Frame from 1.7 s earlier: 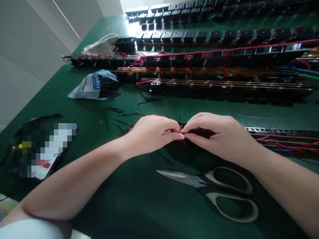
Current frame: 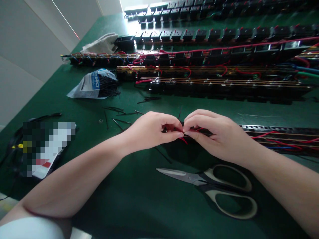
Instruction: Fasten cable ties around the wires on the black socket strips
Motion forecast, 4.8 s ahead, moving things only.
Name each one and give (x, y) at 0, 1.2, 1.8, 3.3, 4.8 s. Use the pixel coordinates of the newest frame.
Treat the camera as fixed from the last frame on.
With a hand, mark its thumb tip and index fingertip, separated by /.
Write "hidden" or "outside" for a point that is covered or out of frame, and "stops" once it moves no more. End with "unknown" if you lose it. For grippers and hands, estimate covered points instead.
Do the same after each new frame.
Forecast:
black cable tie: (183, 131) (181, 137) (181, 142) stops
left hand: (180, 134)/(182, 134) (179, 141)/(172, 144) (183, 147)/(171, 153) stops
right hand: (189, 128)/(186, 134) (185, 142)/(179, 140) (182, 137)/(181, 139) stops

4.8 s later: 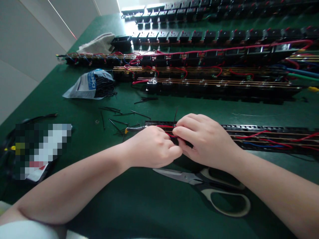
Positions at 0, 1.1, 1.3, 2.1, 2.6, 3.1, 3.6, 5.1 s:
black cable tie: (123, 114) (123, 114) (123, 114) (123, 114) (123, 114) (126, 109) (133, 111) (180, 131)
left hand: (177, 148)/(166, 154) (179, 144)/(171, 142) (182, 150)/(172, 140) (176, 137)/(170, 138) (175, 136)/(171, 140) (130, 109)/(129, 111) (133, 112)/(131, 114) (176, 131)/(177, 128)
right hand: (179, 136)/(176, 138) (196, 124)/(188, 118) (195, 124)/(188, 119) (194, 124)/(187, 120) (195, 125)/(188, 122) (193, 124)/(186, 124) (193, 125)/(186, 125) (181, 133)/(177, 133)

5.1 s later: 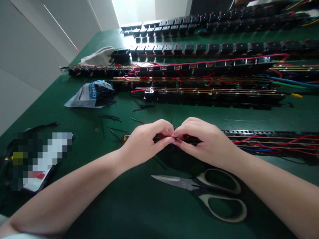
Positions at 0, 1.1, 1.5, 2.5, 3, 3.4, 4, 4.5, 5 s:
black socket strip with wires: (245, 142) (245, 142) (245, 142) (242, 142) (221, 140) (220, 141) (214, 144) (214, 145) (211, 146)
black cable tie: (175, 138) (175, 136) (178, 130) (186, 128) (181, 127) (182, 129) (179, 134) stops
left hand: (171, 137)/(173, 135) (173, 139)/(175, 140) (167, 134)/(171, 133) (151, 138)/(157, 132) (127, 135)/(138, 132) (160, 134)/(157, 131) (170, 137)/(167, 136) (173, 138)/(175, 142) (174, 139)/(174, 142)
right hand: (177, 140)/(173, 140) (178, 137)/(178, 137) (184, 128)/(185, 130) (192, 124)/(194, 127) (191, 124)/(191, 129) (188, 126)/(189, 131) (184, 129)/(187, 134) (180, 133)/(184, 131) (180, 135)/(181, 133)

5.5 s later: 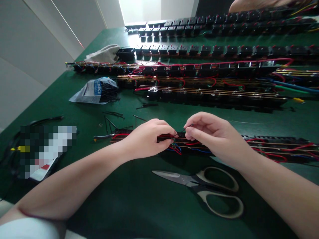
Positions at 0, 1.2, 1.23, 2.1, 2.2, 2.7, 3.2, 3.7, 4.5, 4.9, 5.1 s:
black cable tie: (180, 133) (177, 143) (176, 143) (173, 139) (173, 139) (171, 136) (170, 130) (174, 135) stops
left hand: (172, 139)/(178, 138) (166, 132)/(174, 132) (166, 132)/(174, 132) (167, 131)/(175, 132) (167, 132)/(175, 132) (167, 128)/(171, 129) (168, 129)/(173, 128) (169, 132)/(173, 134) (167, 133)/(172, 136) stops
right hand: (183, 130)/(185, 130) (184, 144)/(184, 149) (184, 144)/(183, 149) (181, 141)/(177, 146) (180, 140)/(177, 145) (179, 140)/(175, 145) (179, 140)/(174, 145) (178, 139)/(174, 142) (179, 136)/(175, 140) stops

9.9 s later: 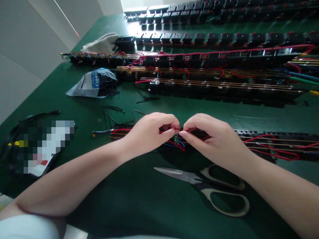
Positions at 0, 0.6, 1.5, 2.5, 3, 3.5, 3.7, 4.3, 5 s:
black cable tie: (180, 129) (179, 129) (178, 129) (178, 130) (178, 129) (178, 129) (178, 129) (176, 129) (174, 128)
left hand: (174, 129)/(177, 131) (171, 125)/(173, 129) (170, 123)/(169, 131) (170, 125)/(169, 129) (174, 125)/(174, 127) (171, 126)/(171, 131) (171, 125)/(171, 130) (172, 124)/(173, 126) (170, 124)/(173, 125)
right hand: (183, 131)/(184, 135) (185, 130)/(182, 135) (188, 132)/(182, 136) (185, 132)/(181, 136) (184, 132)/(180, 136) (186, 132)/(180, 136) (185, 132)/(180, 136) (184, 131)/(177, 136) (184, 134)/(175, 135)

